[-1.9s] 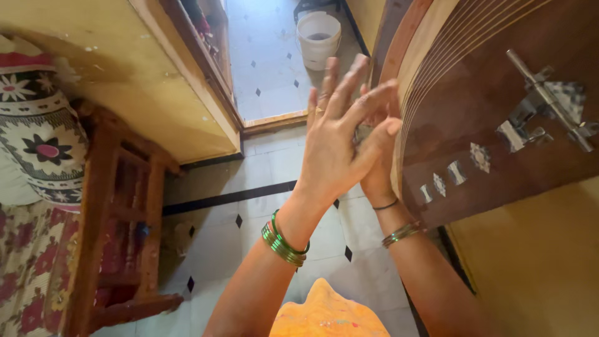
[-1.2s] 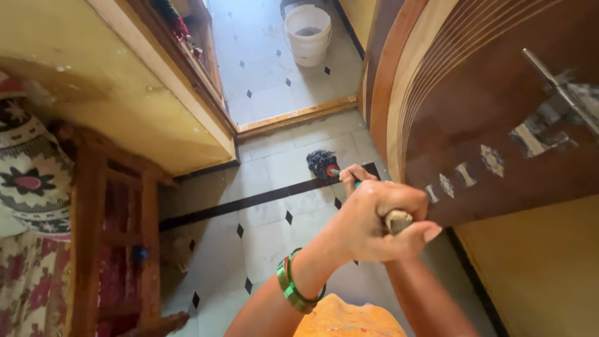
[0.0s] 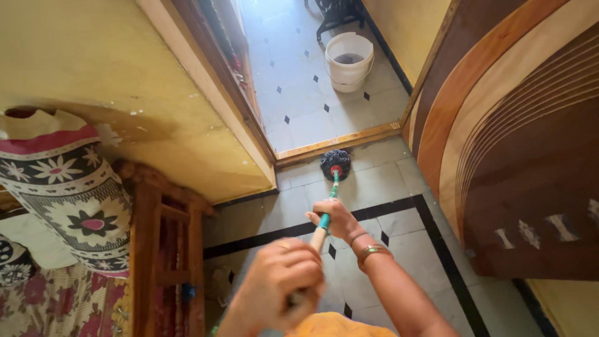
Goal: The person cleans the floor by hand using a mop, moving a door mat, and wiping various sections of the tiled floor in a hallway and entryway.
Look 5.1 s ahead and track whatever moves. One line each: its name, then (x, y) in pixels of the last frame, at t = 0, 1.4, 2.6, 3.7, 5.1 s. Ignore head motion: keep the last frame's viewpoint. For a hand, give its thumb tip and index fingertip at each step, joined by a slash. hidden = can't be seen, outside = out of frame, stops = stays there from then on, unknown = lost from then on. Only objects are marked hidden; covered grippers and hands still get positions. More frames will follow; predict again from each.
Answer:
string mop with wooden and green handle: (326, 219) (397, 205) (274, 203) (402, 219) (266, 220)
left hand: (307, 295)/(307, 286) (367, 152)/(350, 166) (193, 188)/(200, 205) (375, 178)/(390, 180) (193, 211)/(198, 211)
right hand: (307, 211)/(315, 213) (398, 201)/(399, 192) (279, 203)/(279, 202) (397, 208)/(400, 215) (272, 214)/(273, 212)

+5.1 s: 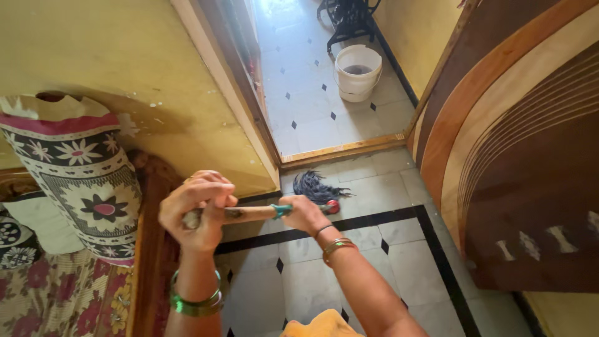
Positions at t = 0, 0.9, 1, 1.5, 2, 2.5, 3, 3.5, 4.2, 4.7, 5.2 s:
string mop with wooden and green handle: (279, 211) (427, 258) (427, 263) (389, 201) (366, 142) (377, 121) (368, 83) (371, 60) (368, 57) (365, 63) (335, 89)
left hand: (223, 186)/(227, 187) (407, 201)/(423, 202) (407, 204)/(421, 208) (353, 167)/(360, 187) (368, 138)/(385, 133) (395, 55)/(393, 76) (398, 37)/(386, 59) (379, 31)/(395, 43) (369, 19)/(377, 38) (367, 24)/(376, 36) outside/(296, 18)
right hand: (281, 211)/(282, 209) (420, 258)/(423, 262) (422, 263)/(422, 265) (382, 194)/(386, 200) (345, 156)/(350, 158) (362, 137)/(364, 131) (366, 112)/(371, 108) (400, 101)/(382, 92) (395, 90)/(381, 88) (389, 93)/(378, 93) (335, 112)/(338, 113)

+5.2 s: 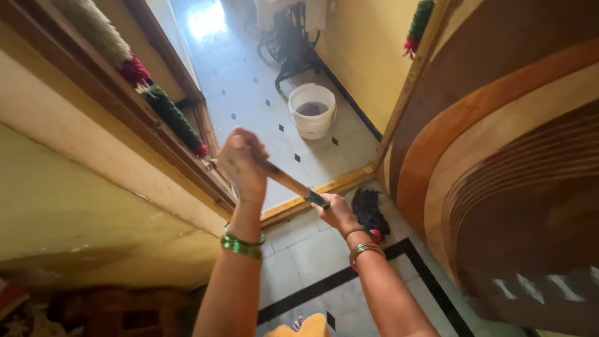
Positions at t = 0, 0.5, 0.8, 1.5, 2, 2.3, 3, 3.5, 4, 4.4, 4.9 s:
string mop with wooden and green handle: (316, 198) (412, 251) (471, 277) (452, 259) (405, 245) (392, 249) (513, 299) outside outside outside outside
left hand: (234, 139)/(258, 146) (372, 173)/(373, 185) (439, 188)/(455, 213) (519, 297)/(480, 305) (465, 253)/(445, 264) (371, 207)/(368, 209) (523, 210)/(525, 223) (546, 280)/(544, 305) outside outside outside
right hand: (315, 203)/(318, 201) (404, 254)/(408, 258) (450, 275)/(452, 282) (408, 235)/(409, 237) (365, 229)/(363, 232) (363, 246)/(369, 243) (478, 295)/(483, 298) outside (400, 321)/(407, 310) outside outside

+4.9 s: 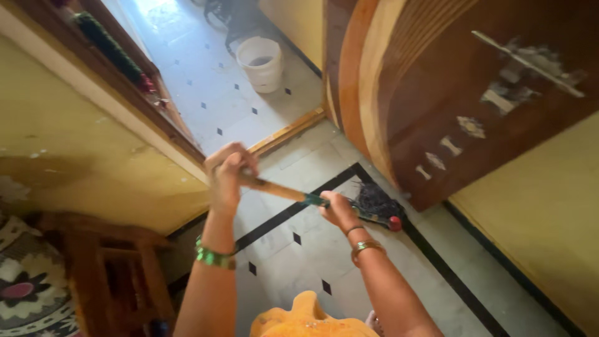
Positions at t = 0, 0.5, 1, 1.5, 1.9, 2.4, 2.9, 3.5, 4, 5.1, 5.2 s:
string mop with wooden and green handle: (314, 199) (518, 247) (581, 300) (465, 243) (361, 235) (332, 233) (358, 232) (351, 227) (355, 224) (332, 159) (326, 150)
left hand: (236, 151)/(251, 164) (540, 176)/(537, 193) outside (481, 236)/(506, 243) (415, 251)/(447, 248) (381, 255)/(378, 247) (407, 255)/(417, 252) (405, 251)/(393, 244) (391, 236)/(369, 246) (327, 162)/(314, 149) (314, 150)/(303, 140)
right hand: (317, 202)/(320, 202) (488, 242)/(493, 242) (543, 290)/(543, 287) (430, 221)/(432, 224) (344, 207)/(339, 205) (340, 205)/(326, 203) (359, 204)/(335, 200) (369, 200)/(334, 193) (362, 194)/(322, 196) (316, 180)/(319, 167) (312, 177)/(318, 162)

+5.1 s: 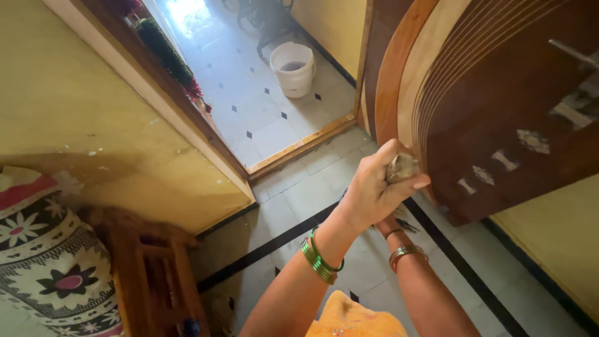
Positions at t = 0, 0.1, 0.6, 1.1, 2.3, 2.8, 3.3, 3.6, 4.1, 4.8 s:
string mop with wooden and green handle: (398, 171) (391, 162) (354, 107) (355, 80) outside outside outside outside outside outside
left hand: (425, 179)/(409, 164) (410, 165)/(396, 154) (360, 76)/(353, 58) (351, 73)/(350, 65) outside outside outside outside outside outside
right hand: (365, 190)/(368, 177) (361, 186)/(367, 172) (342, 162)/(342, 154) (347, 104)/(350, 108) outside outside outside outside outside outside

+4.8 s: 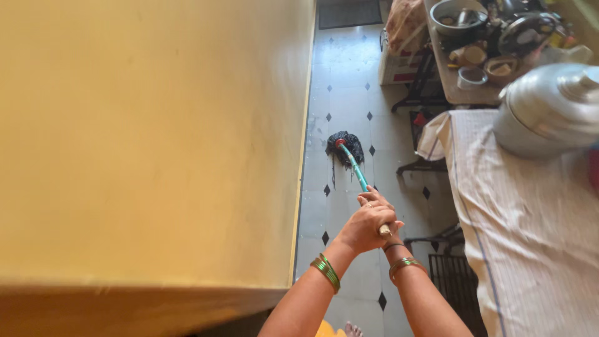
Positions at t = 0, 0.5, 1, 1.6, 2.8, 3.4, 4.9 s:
string mop with wooden and green handle: (361, 181) (348, 94) (342, 38) outside outside outside outside
left hand: (400, 226)/(391, 225) (372, 112)/(369, 110) (358, 49)/(357, 47) outside outside outside outside
right hand: (361, 204)/(366, 190) (344, 113)/(350, 107) (339, 59)/(344, 53) outside outside outside outside

